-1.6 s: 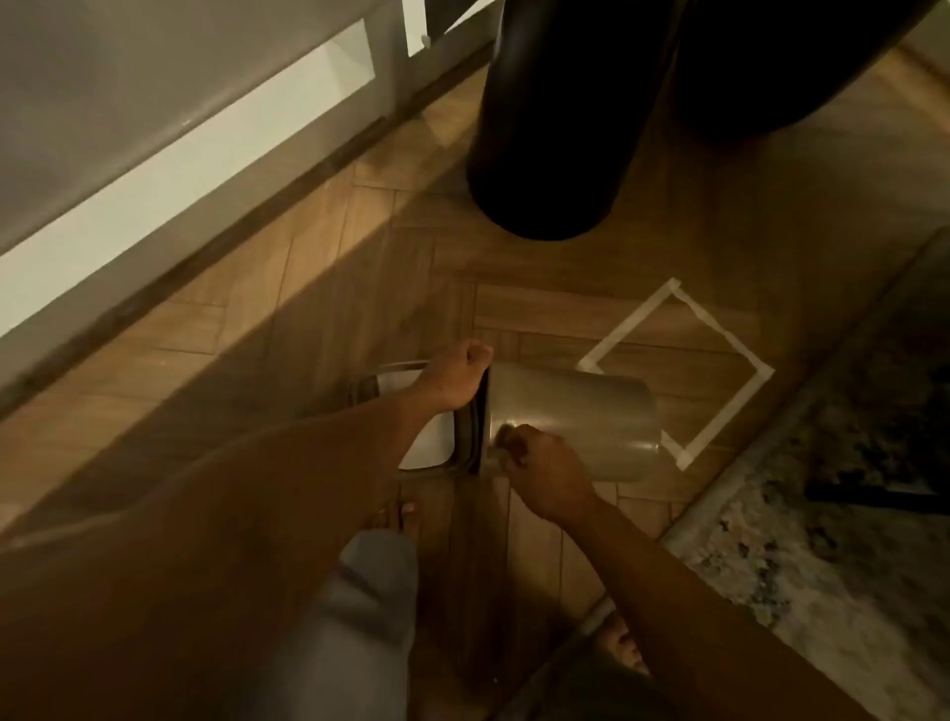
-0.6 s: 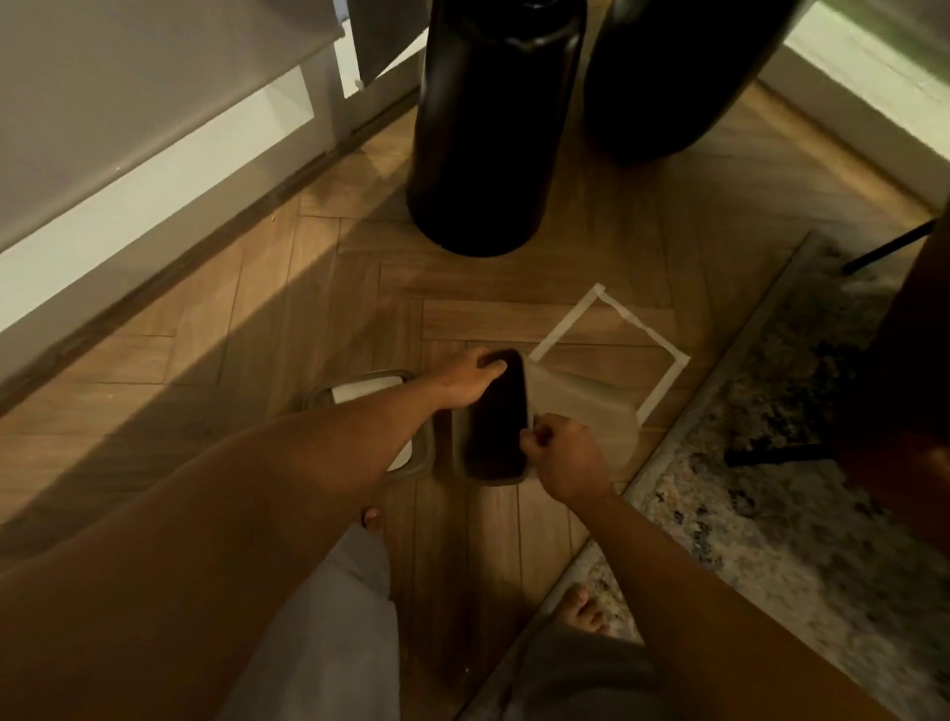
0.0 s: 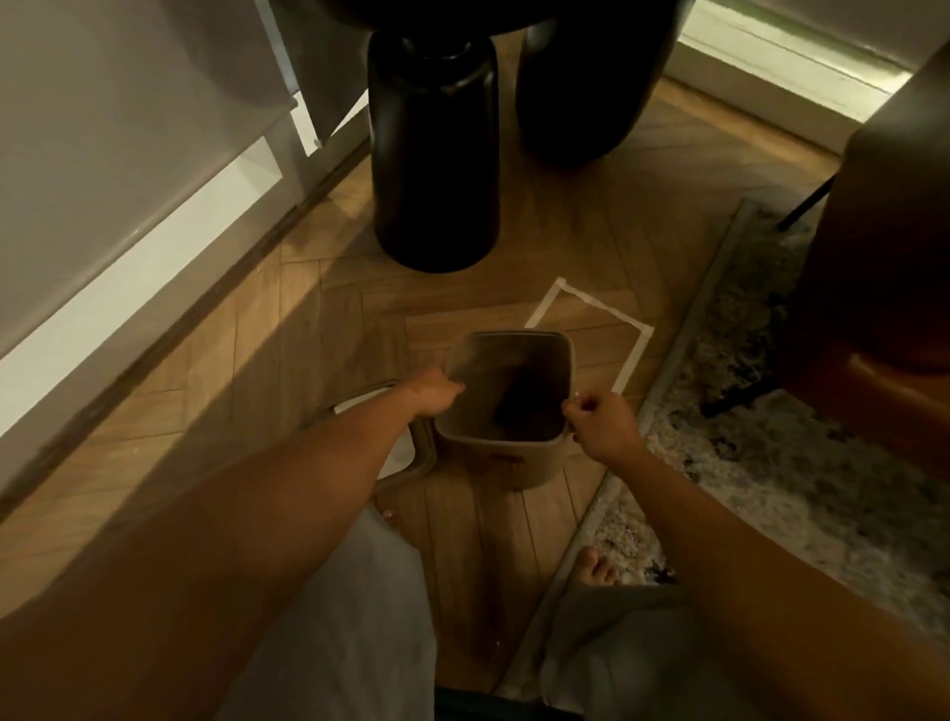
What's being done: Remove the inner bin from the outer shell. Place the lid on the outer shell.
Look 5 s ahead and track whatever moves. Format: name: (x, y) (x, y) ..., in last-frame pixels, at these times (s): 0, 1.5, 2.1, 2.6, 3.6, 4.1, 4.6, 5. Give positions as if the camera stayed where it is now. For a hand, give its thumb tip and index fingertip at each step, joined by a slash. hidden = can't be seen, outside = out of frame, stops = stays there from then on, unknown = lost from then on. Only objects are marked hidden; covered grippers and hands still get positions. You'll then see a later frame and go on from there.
beige plastic trash can body: (508, 404) (548, 441) (537, 449) (542, 434) stops
beige lid with white swing flap: (380, 434) (380, 434) (380, 434) (368, 434) (363, 423) (385, 364) (439, 376) (499, 348)
left hand: (465, 381)/(464, 379) (492, 474)/(514, 396) (443, 416)/(425, 388) (344, 414)/(333, 406) (316, 389)/(316, 386) (339, 320)/(332, 305) (440, 308)/(427, 304) (475, 278)/(453, 267)
right hand: (565, 404)/(568, 415) (558, 518)/(613, 437) (514, 414)/(528, 390) (401, 391)/(409, 387) (386, 404)/(391, 405) (389, 358)/(405, 340) (431, 383)/(420, 384) (546, 326)/(526, 322)

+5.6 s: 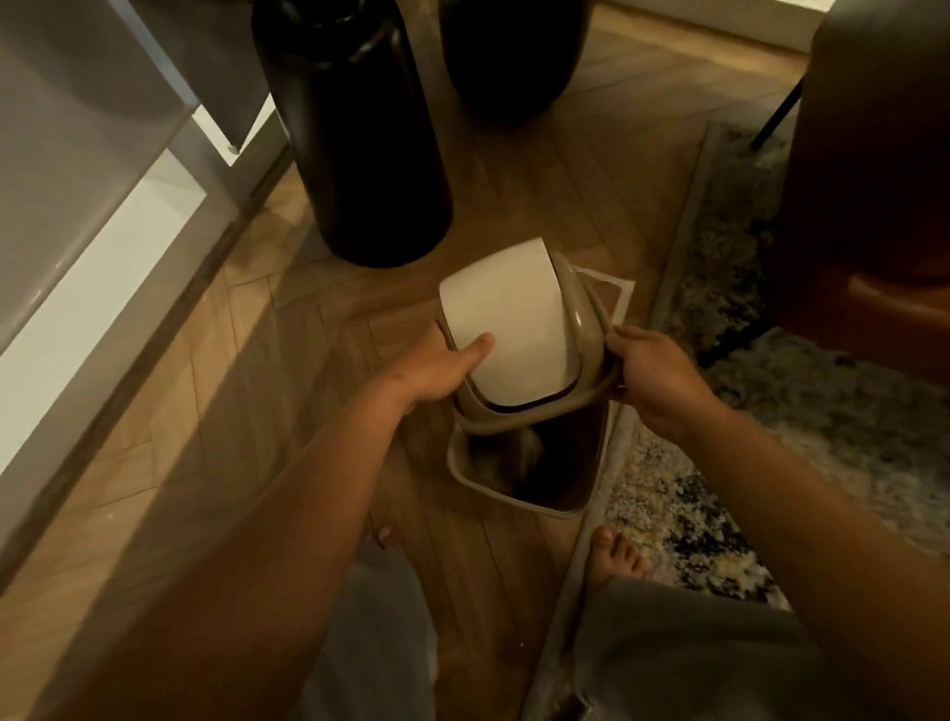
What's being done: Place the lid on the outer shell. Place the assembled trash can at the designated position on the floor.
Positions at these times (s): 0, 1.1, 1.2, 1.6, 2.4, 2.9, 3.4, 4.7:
beige lid with white swing flap: (520, 332) (535, 425) (536, 425) (538, 424) (536, 420) (539, 424) (540, 425) (548, 397)
left hand: (491, 331)/(465, 322) (487, 448)/(477, 370) (486, 446)/(478, 370) (493, 427)/(500, 335) (488, 419)/(506, 336) (505, 435)/(484, 344) (506, 446)/(494, 359) (498, 438)/(490, 368)
right hand: (610, 336)/(584, 338) (566, 490)/(594, 469) (568, 485)/(600, 469) (569, 464)/(587, 354) (556, 488)/(587, 357) (581, 475)/(623, 370) (568, 495)/(599, 408) (573, 483)/(607, 384)

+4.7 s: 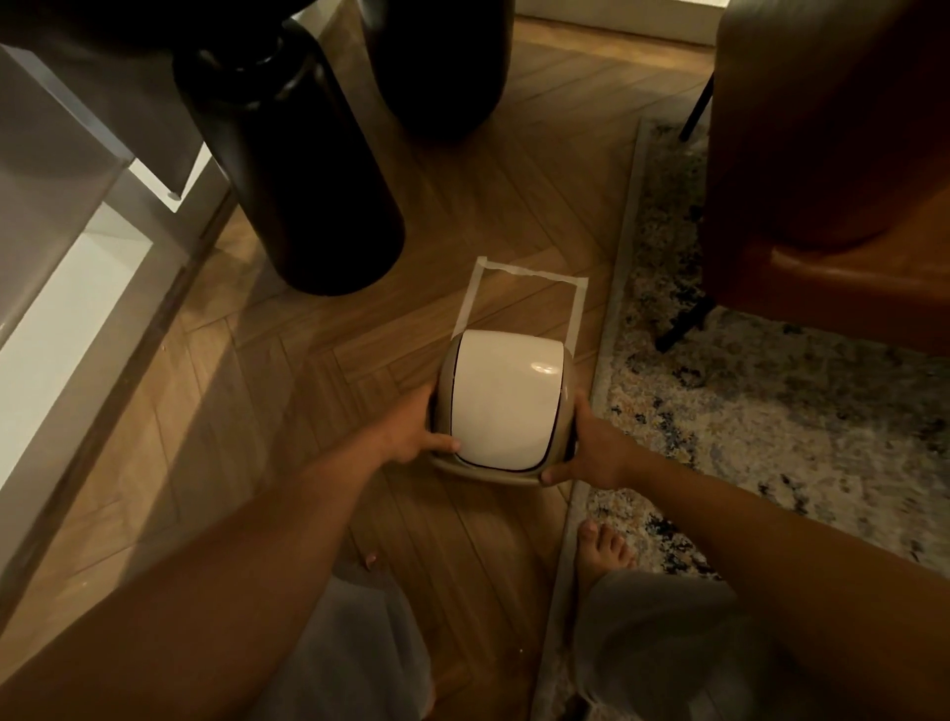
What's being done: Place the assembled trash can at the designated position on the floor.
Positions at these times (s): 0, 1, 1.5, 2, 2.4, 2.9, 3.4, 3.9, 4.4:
beige plastic trash can body: (497, 479) (507, 441) (513, 401) (514, 376) (523, 350) (533, 311) (535, 296) (530, 308) (527, 293)
beige lid with white swing flap: (506, 401) (517, 365) (528, 325) (519, 301) (533, 269) (551, 231) (551, 213) (544, 229) (542, 212)
left hand: (463, 447)/(449, 380) (475, 404)/(452, 359) (478, 368)/(460, 330) (481, 359)/(454, 317) (488, 324)/(469, 285) (503, 281)/(491, 242) (507, 264)/(492, 226) (500, 280)/(481, 243) (499, 260)/(482, 224)
right hand: (541, 482)/(564, 381) (544, 447)/(578, 349) (546, 406)/(588, 317) (552, 365)/(576, 306) (562, 336)/(590, 284) (571, 299)/(595, 260) (576, 276)/(601, 235) (568, 292)/(594, 250) (568, 273)/(595, 232)

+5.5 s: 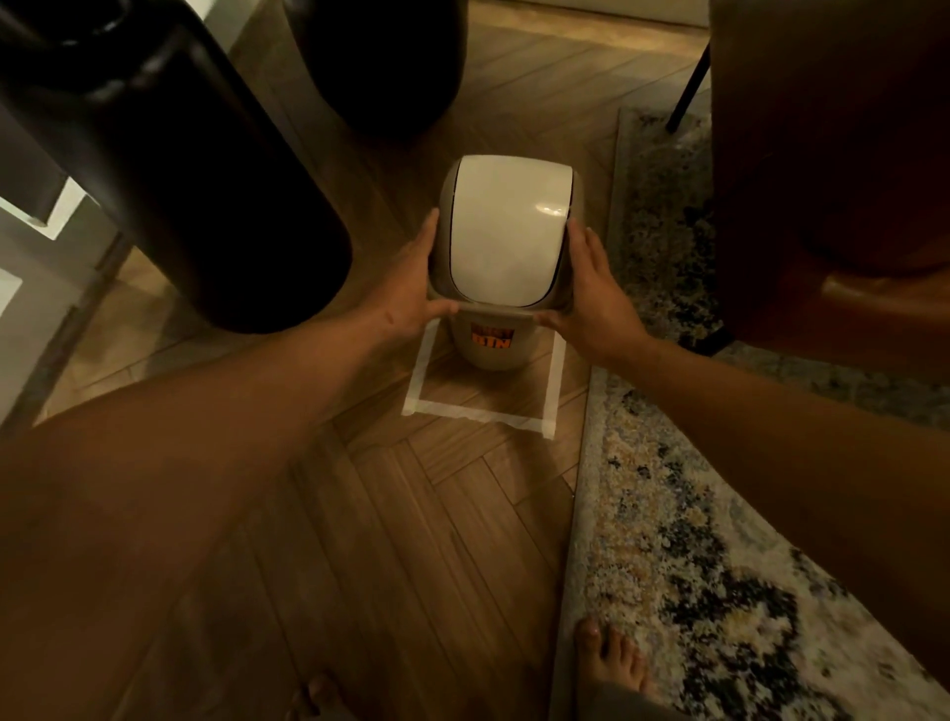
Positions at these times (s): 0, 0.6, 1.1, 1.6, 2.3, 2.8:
left hand: (464, 308)/(434, 204) (460, 306)/(433, 204) (459, 306)/(432, 204) (460, 306)/(431, 204) (452, 302)/(415, 257) (449, 298)/(415, 254)
right hand: (528, 319)/(574, 212) (528, 318)/(573, 215) (530, 319)/(574, 218) (528, 320)/(574, 218) (539, 312)/(570, 265) (542, 310)/(569, 263)

